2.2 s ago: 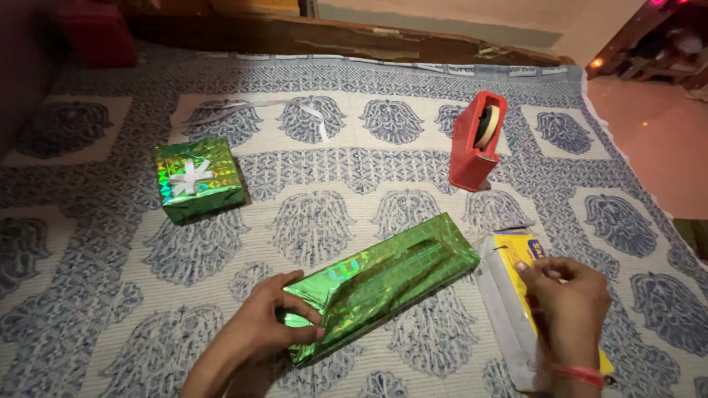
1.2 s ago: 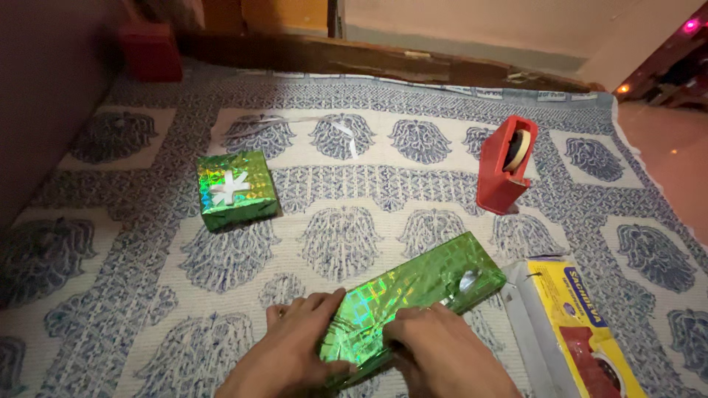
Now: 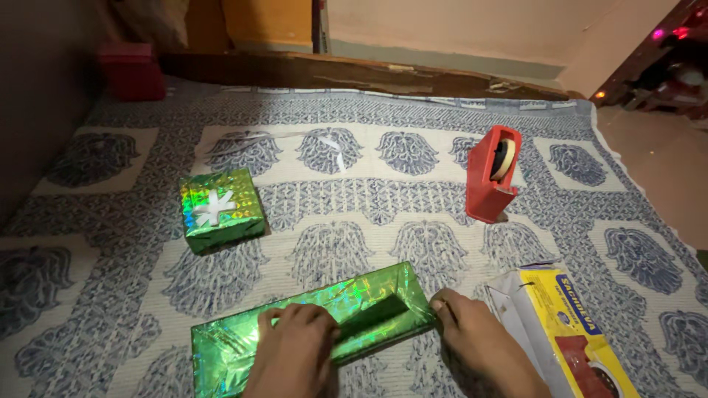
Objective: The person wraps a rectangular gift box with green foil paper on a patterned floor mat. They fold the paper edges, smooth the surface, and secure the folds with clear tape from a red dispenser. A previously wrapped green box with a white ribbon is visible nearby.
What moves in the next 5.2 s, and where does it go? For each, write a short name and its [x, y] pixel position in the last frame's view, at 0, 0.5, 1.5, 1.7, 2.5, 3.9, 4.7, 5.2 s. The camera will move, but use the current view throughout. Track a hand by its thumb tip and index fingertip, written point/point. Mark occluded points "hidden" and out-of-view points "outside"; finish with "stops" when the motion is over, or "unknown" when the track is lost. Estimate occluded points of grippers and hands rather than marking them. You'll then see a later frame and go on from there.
long green foil-wrapped gift box: [312, 329] [288, 340] [284, 343] [282, 345] [283, 347] stops
left hand: [334, 343]/[333, 328] [372, 355]/[359, 304] [381, 362]/[378, 352] [380, 370]/[382, 352] [385, 380]/[380, 374] [362, 364]/[367, 337] [358, 365]/[364, 342] [362, 356]/[364, 341]
right hand: [439, 309]/[438, 311] [419, 341]/[417, 341] [403, 340]/[411, 334] [402, 340]/[410, 335] [403, 340]/[411, 334] [395, 348]/[409, 341] [408, 345]/[405, 353] [456, 342]/[451, 351]

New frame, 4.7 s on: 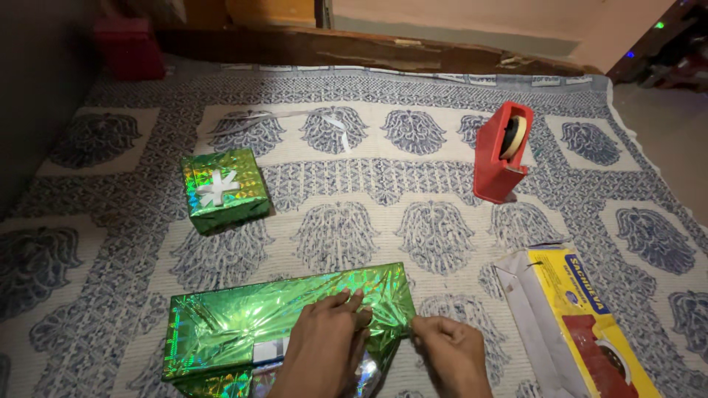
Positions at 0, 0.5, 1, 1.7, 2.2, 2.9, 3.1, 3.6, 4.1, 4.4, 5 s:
left hand: [363, 335]/[369, 314] [367, 327]/[368, 312] outside/[398, 385] [363, 326]/[358, 300] [359, 322]/[355, 296] [374, 326]/[366, 286] stops
right hand: [412, 316]/[409, 325] [460, 314]/[455, 323] [585, 323]/[588, 298] [589, 318]/[600, 303] [556, 323]/[578, 284] [387, 300]/[394, 283] [393, 292]/[395, 286] [407, 287]/[402, 282] [409, 296]/[393, 285] stops

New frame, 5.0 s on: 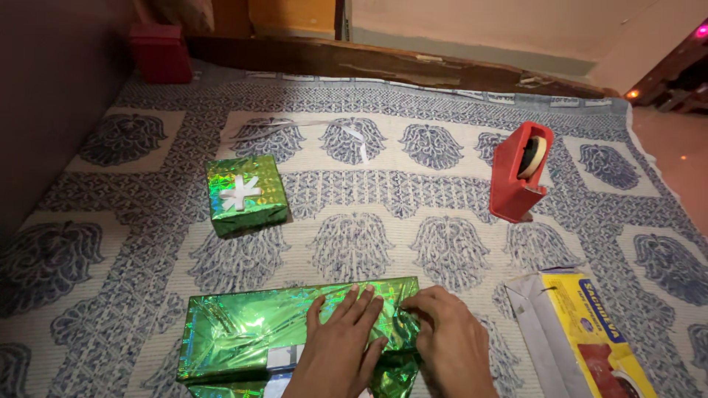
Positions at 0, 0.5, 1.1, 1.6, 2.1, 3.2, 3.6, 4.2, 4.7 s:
right hand: [425, 320]/[406, 301] [410, 309]/[412, 294] [414, 307]/[412, 305] [408, 306]/[406, 301] [419, 307]/[422, 290] [429, 305]/[424, 302] [410, 313]/[408, 307] [420, 313]/[421, 314] [440, 330]/[441, 337]

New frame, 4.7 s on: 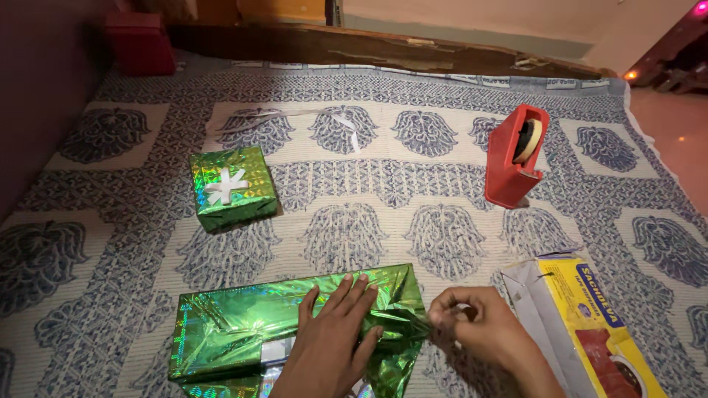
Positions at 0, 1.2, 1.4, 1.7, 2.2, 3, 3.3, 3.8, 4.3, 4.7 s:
left hand: [376, 331]/[371, 288] [375, 334]/[374, 287] [376, 335]/[374, 288] [392, 350]/[391, 322] [343, 336]/[354, 293] [336, 345]/[341, 307] [336, 350]/[343, 308] [336, 358]/[341, 307] [349, 349]/[346, 305] [354, 335]/[358, 321]
right hand: [435, 318]/[436, 325] [564, 300]/[585, 291] [567, 304]/[619, 291] [551, 266]/[557, 250] [393, 337]/[396, 299] [363, 329]/[373, 315] [367, 324]/[368, 317] [368, 330]/[369, 320] [371, 337]/[376, 321] [376, 334]/[376, 318]

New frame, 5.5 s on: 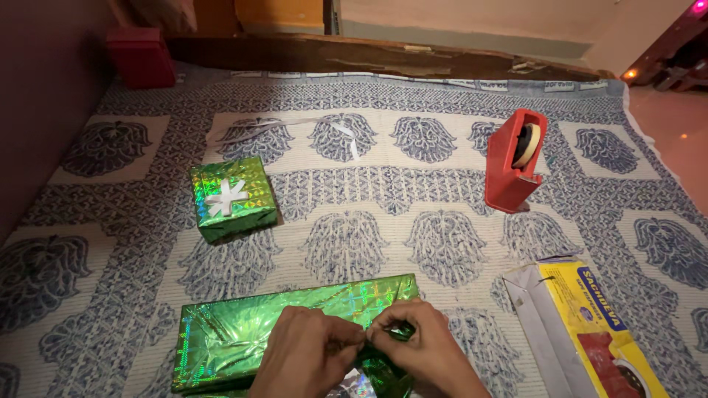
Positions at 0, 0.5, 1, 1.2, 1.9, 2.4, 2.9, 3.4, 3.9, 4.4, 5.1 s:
left hand: [352, 352]/[358, 337] [353, 356]/[363, 337] [357, 342]/[360, 322] [356, 351]/[358, 338] [347, 330]/[360, 310] [349, 329]/[339, 278] [341, 331]/[334, 292] [340, 329]/[333, 292] [341, 346]/[338, 294] [345, 334]/[344, 315] [378, 348]/[375, 321]
right hand: [378, 337]/[382, 327] [377, 338]/[377, 328] [374, 333]/[376, 325] [375, 332]/[379, 323] [386, 328]/[383, 299] [508, 292]/[508, 282] [571, 299]/[584, 297] [560, 290]/[612, 294] [538, 292]/[558, 297] [398, 361]/[394, 349] [411, 357]/[427, 338]

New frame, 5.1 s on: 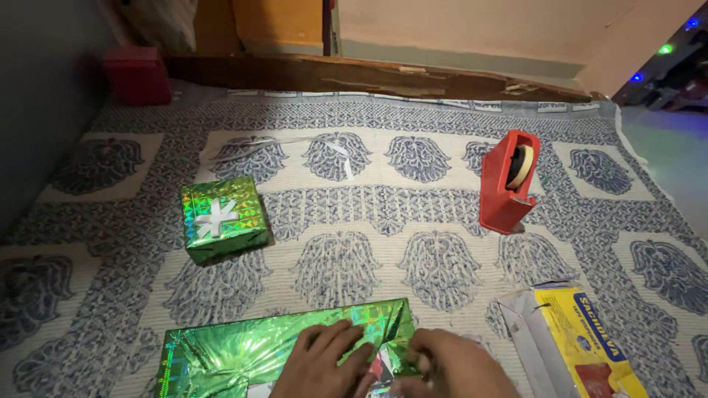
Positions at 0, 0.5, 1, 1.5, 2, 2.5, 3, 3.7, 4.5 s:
left hand: [368, 375]/[366, 347] [369, 379]/[365, 351] [370, 377]/[365, 348] [367, 373]/[363, 345] [371, 377]/[367, 349] [375, 373]/[384, 335] [389, 389]/[395, 349] [391, 389]/[393, 353] [391, 383]/[381, 333]
right hand: [402, 387]/[419, 366] [417, 386]/[413, 368] [413, 382]/[411, 365] [421, 361]/[427, 350] [405, 371]/[414, 344] [405, 353]/[404, 352] [414, 350]/[410, 357] [415, 352]/[416, 364] [561, 319]/[583, 308]

